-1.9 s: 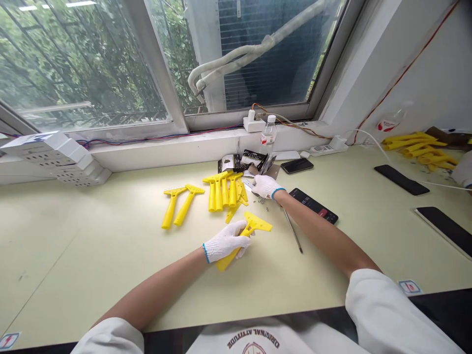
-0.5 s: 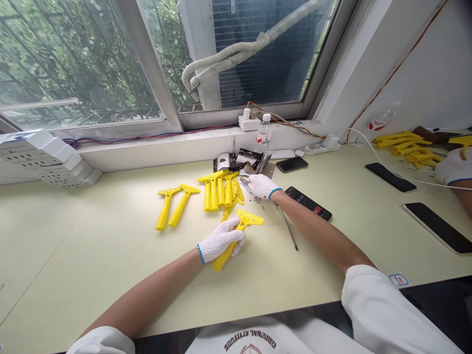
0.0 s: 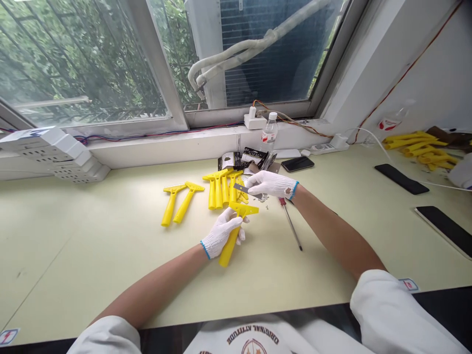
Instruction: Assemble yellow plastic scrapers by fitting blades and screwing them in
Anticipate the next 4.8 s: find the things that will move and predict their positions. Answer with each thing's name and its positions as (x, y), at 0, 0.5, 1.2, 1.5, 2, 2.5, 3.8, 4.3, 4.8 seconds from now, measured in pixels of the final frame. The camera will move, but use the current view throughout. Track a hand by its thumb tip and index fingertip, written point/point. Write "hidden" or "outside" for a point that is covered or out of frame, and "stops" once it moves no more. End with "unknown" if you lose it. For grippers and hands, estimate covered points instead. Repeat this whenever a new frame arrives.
yellow plastic scraper body: (234, 233) (229, 232) (234, 244) (226, 250) (239, 245) (241, 244) (224, 245) (220, 251) (221, 245)
metal scraper blade: (246, 191) (246, 200) (244, 207) (246, 208) (233, 213) (232, 213) (235, 217) (238, 224) (239, 222)
left hand: (243, 218)/(244, 212) (239, 212)/(240, 217) (247, 246)/(241, 245) (244, 232)/(233, 244) (243, 226)/(244, 238) (243, 224)/(243, 237) (229, 210)/(230, 218) (230, 217)/(226, 225) (233, 213)/(229, 220)
right hand: (249, 194)/(251, 195) (250, 203)/(251, 204) (247, 211)/(245, 210) (249, 213)/(246, 212) (238, 213)/(237, 213) (237, 213)/(239, 215) (243, 221)/(246, 225) (239, 227)/(246, 230) (243, 203)/(247, 208)

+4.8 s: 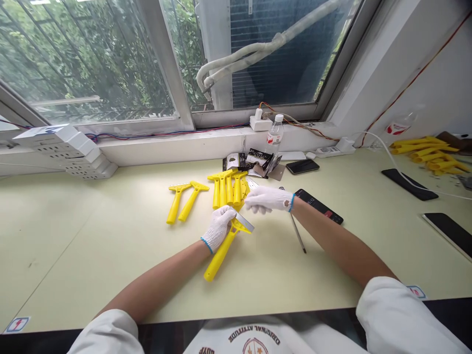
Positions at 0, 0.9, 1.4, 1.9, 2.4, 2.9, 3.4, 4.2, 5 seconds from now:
yellow plastic scraper body: (226, 244) (228, 243) (242, 241) (241, 245) (233, 243) (238, 243) (234, 240) stops
metal scraper blade: (244, 222) (244, 220) (245, 214) (242, 213) (242, 214) (241, 210) (242, 209) (244, 214) (246, 211)
yellow plastic clamp plate: hidden (244, 193) (242, 208) (242, 218) (241, 219) (241, 216) (242, 215) (243, 220) (244, 216)
left hand: (238, 213)/(234, 219) (236, 212)/(232, 218) (235, 211)/(232, 214) (236, 213)/(232, 214) (235, 211)/(233, 211) (234, 209)/(236, 209) (232, 206)/(235, 202) (237, 209)/(237, 202) (236, 205)/(239, 204)
right hand: (248, 204)/(252, 209) (232, 184)/(235, 184) (255, 207)/(259, 204) (255, 215)/(255, 216) (252, 223)/(255, 220) (252, 218)/(255, 219) (250, 218)/(249, 217) (246, 228)/(255, 222) (246, 227)/(253, 231)

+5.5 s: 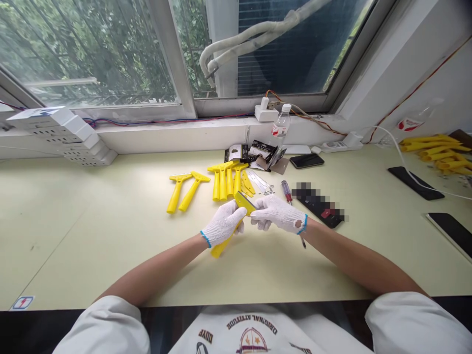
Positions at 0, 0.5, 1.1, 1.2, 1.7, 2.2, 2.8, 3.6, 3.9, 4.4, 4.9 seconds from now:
yellow plastic scraper body: (232, 227) (230, 227) (232, 228) (233, 228) (240, 228) (242, 227) (239, 226) (231, 230) (232, 232) (231, 240) (233, 241)
metal scraper blade: (249, 201) (249, 201) (247, 200) (249, 199) (248, 197) (248, 198) (247, 200) (245, 204) (249, 209) (250, 215) (254, 218)
yellow plastic clamp plate: (246, 205) (246, 205) (245, 204) (246, 204) (247, 203) (247, 203) (246, 204) (243, 208) (246, 213) (247, 220) (251, 221)
left hand: (247, 210)/(247, 216) (244, 206)/(243, 188) (244, 206)/(239, 191) (243, 205)/(241, 192) (234, 199)/(232, 194) (231, 200)/(232, 194) (236, 203)/(234, 197) (244, 208)/(244, 215) (246, 209)/(244, 215) (249, 215)/(246, 220) (251, 217)/(250, 221)
right hand: (250, 218)/(254, 222) (252, 223)/(253, 223) (252, 220)/(254, 221) (253, 219)/(256, 220) (257, 214)/(260, 217) (257, 213)/(257, 216) (253, 216)/(254, 219) (250, 222)/(252, 226) (265, 201)/(261, 202) (270, 192)/(267, 193) (274, 202)/(274, 202)

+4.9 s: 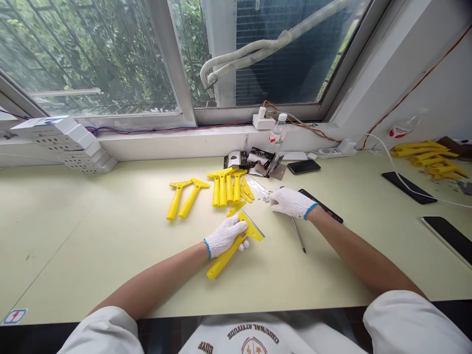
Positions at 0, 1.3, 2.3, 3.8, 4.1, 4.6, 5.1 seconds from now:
yellow plastic scraper body: (233, 247) (236, 252) (235, 256) (237, 236) (237, 234) (232, 233) (237, 237)
metal scraper blade: (254, 223) (259, 231) (260, 237) (264, 235) (264, 237) (258, 247) (259, 241)
yellow plastic clamp plate: (251, 227) (255, 234) (256, 239) (258, 235) (259, 237) (253, 245) (255, 239)
left hand: (251, 223)/(250, 227) (253, 233)/(253, 239) (253, 236)/(253, 241) (247, 245)/(258, 224) (247, 232)/(259, 231) (249, 235)/(259, 229) (250, 243)/(260, 235)
right hand: (274, 207)/(274, 208) (257, 213)/(254, 216) (253, 226)/(246, 223) (260, 223)/(260, 218) (258, 221)/(258, 215) (258, 229)/(261, 222) (263, 205)/(268, 210)

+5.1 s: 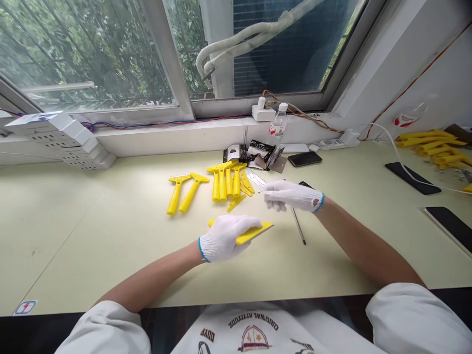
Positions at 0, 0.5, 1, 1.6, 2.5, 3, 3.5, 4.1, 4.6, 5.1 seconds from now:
yellow plastic scraper body: (236, 230) (236, 238) (233, 237) (234, 237) (235, 244) stops
metal scraper blade: (258, 234) (246, 205) (247, 206) (245, 205) (242, 209) (246, 210) stops
yellow plastic clamp plate: (254, 232) (244, 210) (245, 211) (243, 210) (241, 213) (244, 214) stops
left hand: (250, 236)/(259, 228) (249, 221)/(247, 225) (248, 222)/(249, 225) (247, 219)/(247, 223) (250, 225)/(252, 231) (252, 227)/(245, 239) (254, 227)/(245, 241) (252, 223)/(245, 234) (249, 226)/(243, 235) (253, 231)/(249, 235)
right hand: (262, 198)/(267, 203) (275, 199)/(274, 197) (266, 195)/(272, 196) unknown

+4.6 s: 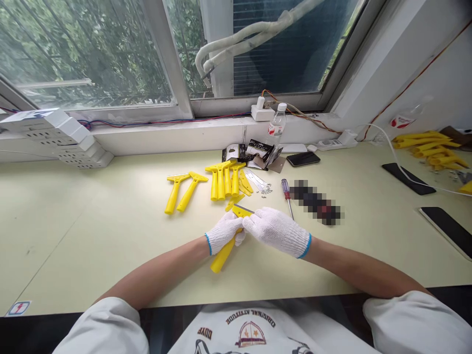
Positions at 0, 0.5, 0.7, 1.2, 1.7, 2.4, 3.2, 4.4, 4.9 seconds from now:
screwdriver with red and purple handle: (290, 207) (290, 207) (290, 207) (290, 207) (300, 206) (295, 194) (298, 207) (289, 211) (293, 200)
left hand: (247, 225)/(241, 235) (251, 231)/(248, 235) (251, 235)/(249, 236) (250, 231)/(249, 235) stops
right hand: (253, 221)/(251, 226) (258, 225)/(253, 227) (259, 223)/(260, 226) (277, 182)/(283, 182) (282, 176)/(287, 184) (334, 164)/(344, 179) (316, 185)/(336, 201) (305, 218)/(310, 224) (304, 196)/(315, 199)

